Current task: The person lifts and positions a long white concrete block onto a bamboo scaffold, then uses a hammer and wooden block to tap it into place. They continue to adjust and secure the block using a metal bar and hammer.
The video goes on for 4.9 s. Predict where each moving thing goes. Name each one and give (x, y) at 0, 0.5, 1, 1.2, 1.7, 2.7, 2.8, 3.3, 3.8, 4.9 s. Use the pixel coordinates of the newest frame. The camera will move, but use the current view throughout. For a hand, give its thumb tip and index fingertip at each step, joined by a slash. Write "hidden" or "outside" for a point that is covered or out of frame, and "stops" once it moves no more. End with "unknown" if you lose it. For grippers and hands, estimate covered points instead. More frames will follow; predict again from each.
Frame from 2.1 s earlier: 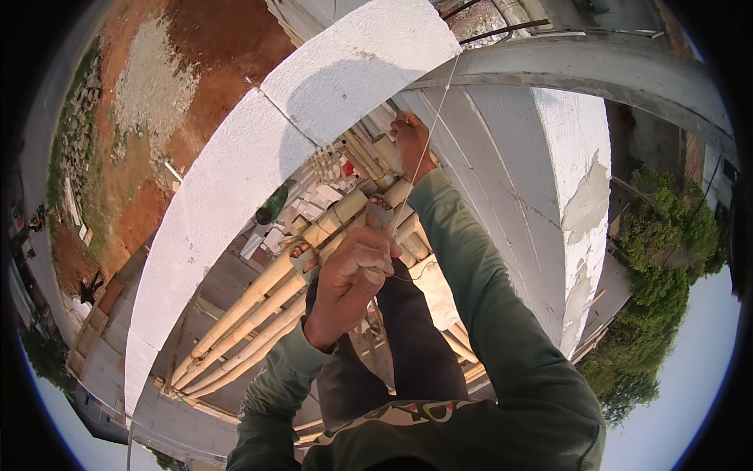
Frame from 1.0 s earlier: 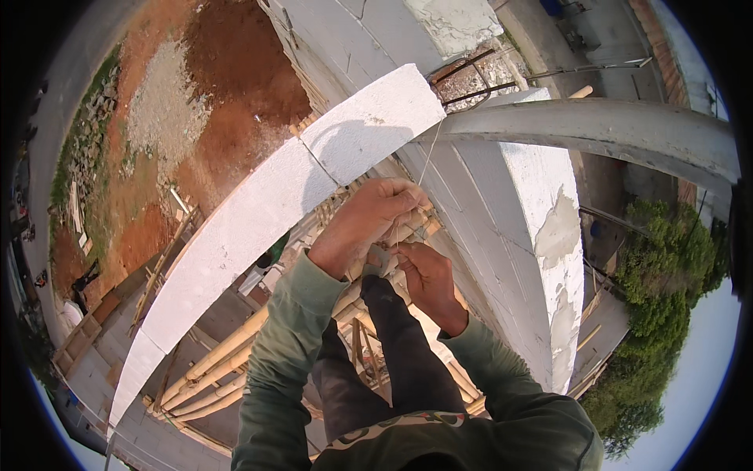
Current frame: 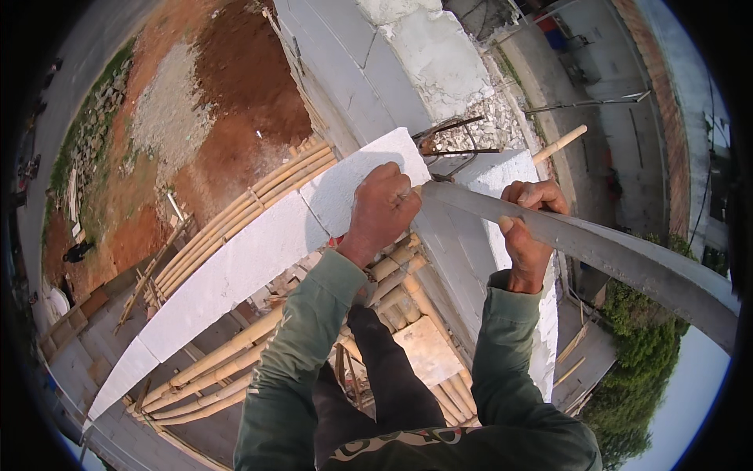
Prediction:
long grey metal bar: (582, 239) (580, 287) (577, 290) (573, 287) (560, 302) (544, 300) (542, 298) (535, 289) (533, 282) (543, 267)
left hand: (413, 184)/(392, 194) (386, 200)/(373, 204) (395, 188)/(385, 191) (422, 198)/(426, 173) (425, 213)/(448, 182) (418, 209)/(439, 189) (416, 209)/(438, 189) (414, 211)/(440, 190) (415, 211)/(440, 190) (407, 208)/(438, 185)
right hand: (503, 218)/(524, 201) (495, 241)/(515, 220) (490, 245)/(518, 212) (513, 274)/(515, 211) (428, 174)/(430, 171) (429, 170)/(430, 174) (434, 176)/(429, 183) (443, 183)/(433, 191) (425, 176)/(424, 181) (432, 177)/(428, 182)

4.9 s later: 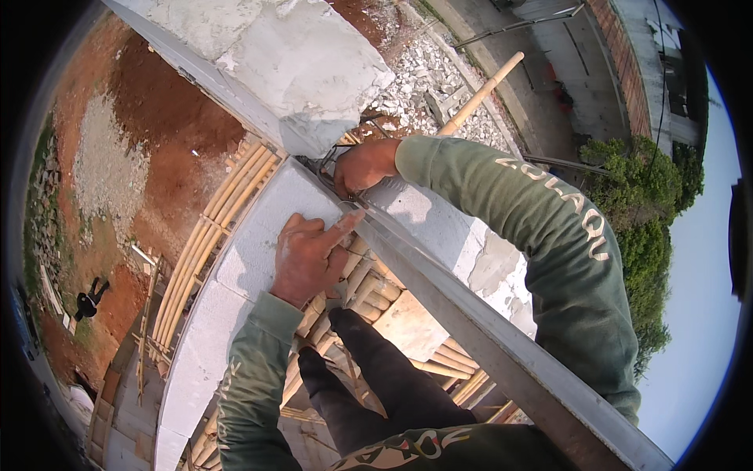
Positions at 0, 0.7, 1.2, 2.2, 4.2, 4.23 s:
thin white string: hidden (316, 255) (318, 254) (293, 367) hidden hidden
long grey metal bar: (482, 330) (441, 298) stops
left hand: (329, 248)/(354, 213) (327, 250)/(323, 246) (330, 251)/(325, 244) (273, 395)/(263, 389) (326, 412)/(326, 398) (325, 414)/(327, 398)
right hand: (353, 188)/(352, 191) (356, 199)/(353, 196) (347, 200)/(350, 208) (390, 134)/(369, 118) (308, 386)/(307, 376) (306, 384)/(305, 374)

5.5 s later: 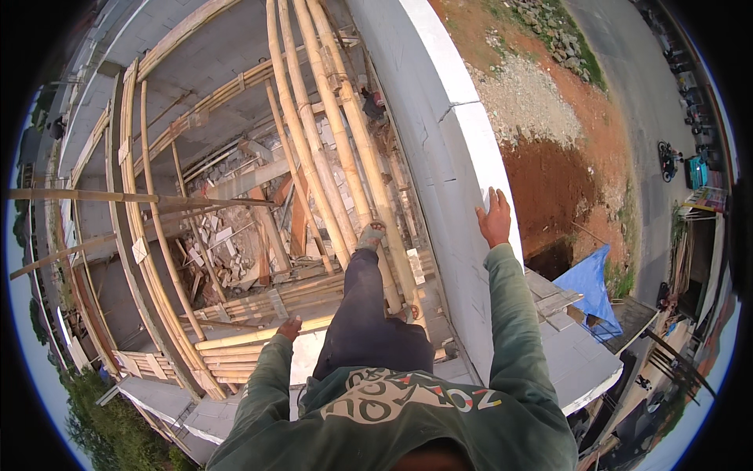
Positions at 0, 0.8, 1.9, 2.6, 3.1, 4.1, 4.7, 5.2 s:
left hand: (299, 317)/(299, 320) (269, 232)/(272, 236) (200, 131)/(203, 140) (221, 36)/(221, 44) outside outside stops
right hand: (478, 212)/(494, 191) (460, 202)/(491, 191) (393, 23)/(419, 12) (387, 28)/(420, 21) outside outside outside outside

